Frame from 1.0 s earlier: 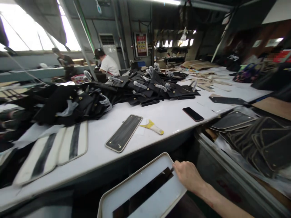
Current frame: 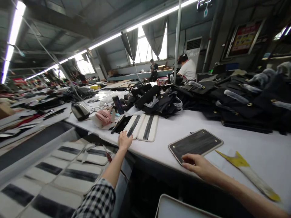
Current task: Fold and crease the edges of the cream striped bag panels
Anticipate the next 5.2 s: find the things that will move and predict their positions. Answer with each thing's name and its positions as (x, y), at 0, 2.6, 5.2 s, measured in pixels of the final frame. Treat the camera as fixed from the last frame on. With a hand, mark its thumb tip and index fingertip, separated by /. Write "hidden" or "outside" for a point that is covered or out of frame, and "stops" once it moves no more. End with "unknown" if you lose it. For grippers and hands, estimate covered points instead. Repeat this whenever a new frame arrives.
cream panel with black stripe: (133, 125) (210, 159) hidden
white paper sheet: (135, 111) (230, 83) outside
right hand: (183, 163)/(182, 162) (230, 175)/(212, 155) unknown

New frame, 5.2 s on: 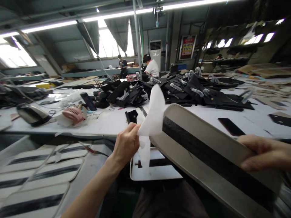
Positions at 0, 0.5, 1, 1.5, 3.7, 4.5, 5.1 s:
bag with white base and black strip: (154, 163) (154, 163) (154, 163) (164, 168) hidden (168, 169) (163, 173)
cream panel with black stripe: (214, 159) (201, 135) (193, 119) (158, 130) hidden (161, 158) (162, 160)
white paper sheet: (152, 118) (106, 183) (131, 182) hidden hidden hidden hidden
left hand: (137, 132)/(144, 130) (91, 193)/(97, 191) (125, 164)/(126, 160) (130, 163)/(135, 162) unknown

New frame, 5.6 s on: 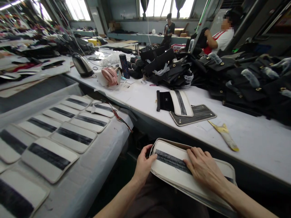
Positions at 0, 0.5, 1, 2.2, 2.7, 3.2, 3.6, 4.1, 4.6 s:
bag with white base and black strip: (191, 193) (193, 191) (191, 177) (196, 179) (200, 180) stops
cream panel with black stripe: (191, 170) (194, 169) (193, 172) (196, 171) (201, 173) (198, 172) (199, 174) stops
left hand: (156, 154)/(153, 146) (155, 152)/(153, 144) (154, 153)/(153, 145) (153, 148)/(152, 152) (155, 150)/(153, 153) (154, 150)/(152, 152) (155, 152)/(153, 154) (156, 156)/(156, 157) (158, 157)/(156, 162)
right hand: (186, 158)/(186, 153) (181, 167)/(172, 156) (167, 170)/(161, 155) (166, 168)/(160, 155) (164, 167)/(161, 151) (164, 166)/(160, 150) (163, 167)/(160, 149) (164, 168)/(161, 152) (163, 168)/(161, 152)

